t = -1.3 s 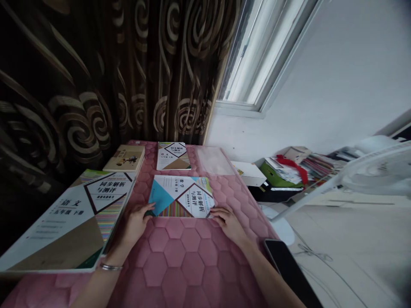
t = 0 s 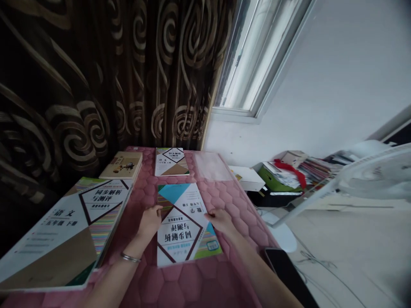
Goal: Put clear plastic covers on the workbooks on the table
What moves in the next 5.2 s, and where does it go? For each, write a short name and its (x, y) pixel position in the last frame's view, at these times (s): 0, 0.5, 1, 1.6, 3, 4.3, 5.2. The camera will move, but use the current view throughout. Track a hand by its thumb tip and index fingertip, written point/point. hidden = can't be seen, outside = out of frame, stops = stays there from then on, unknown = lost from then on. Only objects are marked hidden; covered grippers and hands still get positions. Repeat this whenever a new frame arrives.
blue and white math workbook: (184, 218) (177, 201) (177, 203) (176, 202) (175, 202) (178, 216) (178, 199)
left hand: (156, 211)/(163, 208) (155, 200)/(159, 196) (153, 216)/(158, 208) (165, 230)/(173, 225) (166, 236)/(172, 236) (146, 207)/(150, 206) (167, 188)/(173, 185)

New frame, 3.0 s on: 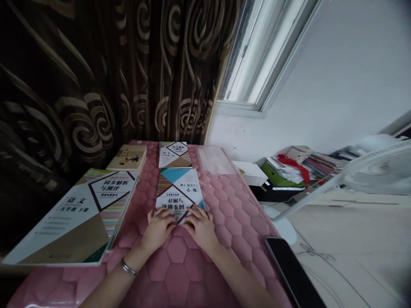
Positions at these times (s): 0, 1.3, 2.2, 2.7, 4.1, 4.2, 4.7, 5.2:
blue and white math workbook: (179, 192) (182, 206) (182, 190) stops
left hand: (171, 224)/(176, 224) (151, 197)/(155, 197) (171, 180)/(176, 177) (159, 209)/(164, 204) (143, 209)/(156, 207) (155, 209)/(160, 209) (168, 208)/(171, 210) (146, 208)/(156, 208)

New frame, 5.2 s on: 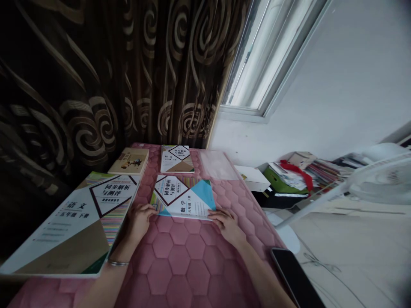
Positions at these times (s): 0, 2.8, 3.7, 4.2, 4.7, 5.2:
blue and white math workbook: (182, 196) (183, 199) (192, 182) (184, 203) (187, 202) (129, 197)
left hand: (148, 213)/(158, 214) (170, 191)/(165, 196) (165, 183)/(166, 181) (168, 195)/(164, 193) (170, 191)/(165, 186) (99, 177)/(101, 182)
right hand: (215, 219)/(207, 218) (201, 191)/(200, 196) (213, 190)/(213, 189) (205, 198)/(204, 200) (207, 194)/(204, 196) (163, 184)/(161, 188)

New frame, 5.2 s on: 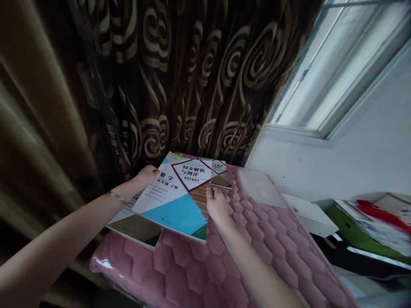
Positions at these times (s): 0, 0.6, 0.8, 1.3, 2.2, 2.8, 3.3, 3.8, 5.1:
blue and white math workbook: (177, 192) (146, 202) (147, 204) (146, 206) (147, 207) (146, 207) (146, 206) (146, 198) (146, 198)
left hand: (159, 171)/(158, 176) (131, 183)/(132, 185) (131, 186)/(132, 187) (130, 188)/(131, 189) (132, 190)/(133, 196) (121, 199)/(123, 202) (119, 203)/(119, 207) (199, 244)/(204, 238) (206, 217)/(208, 211)
right hand: (209, 187)/(205, 191) (173, 196)/(170, 199) (173, 200)/(170, 202) (171, 204)/(173, 201) (170, 206)/(169, 199) (164, 218)/(166, 208) (162, 216)/(168, 206) (224, 232)/(218, 222) (257, 199)/(250, 198)

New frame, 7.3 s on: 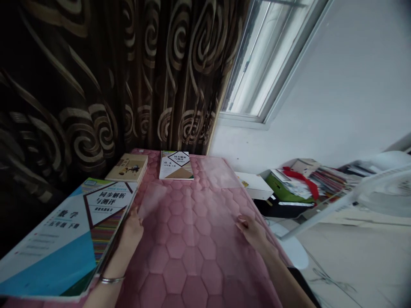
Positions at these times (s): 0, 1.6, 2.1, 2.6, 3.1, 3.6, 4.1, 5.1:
clear plastic book cover: (193, 233) (186, 227) stops
brown and white Chinese workbook: (176, 165) (175, 166) (180, 170) (204, 187) (219, 230) stops
left hand: (137, 216)/(136, 207) (178, 244)/(180, 222) (177, 242)/(180, 221) (177, 239)/(179, 221) (176, 238)/(179, 222) (194, 269)/(192, 230) (190, 275)/(192, 230) (189, 277)/(193, 235)
right hand: (238, 221)/(237, 217) (188, 167)/(189, 168) (192, 168)/(192, 168) (235, 213)/(235, 213) (242, 248)/(244, 253) (240, 225)/(237, 231) stops

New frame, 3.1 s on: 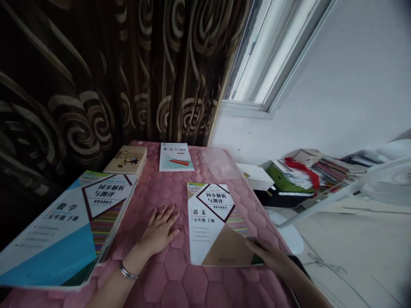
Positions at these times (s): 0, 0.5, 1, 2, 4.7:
clear plastic book cover: (187, 218) (187, 218) (187, 218) (187, 218) (182, 253)
brown and white Chinese workbook: (219, 221) (217, 220) (216, 219) (219, 221) (184, 254)
left hand: (176, 229)/(179, 213) (194, 258)/(192, 221) (190, 263)/(192, 221) (189, 265)/(193, 225) (164, 215)/(178, 207)
right hand: (242, 238)/(243, 242) (240, 215)/(237, 221) stops

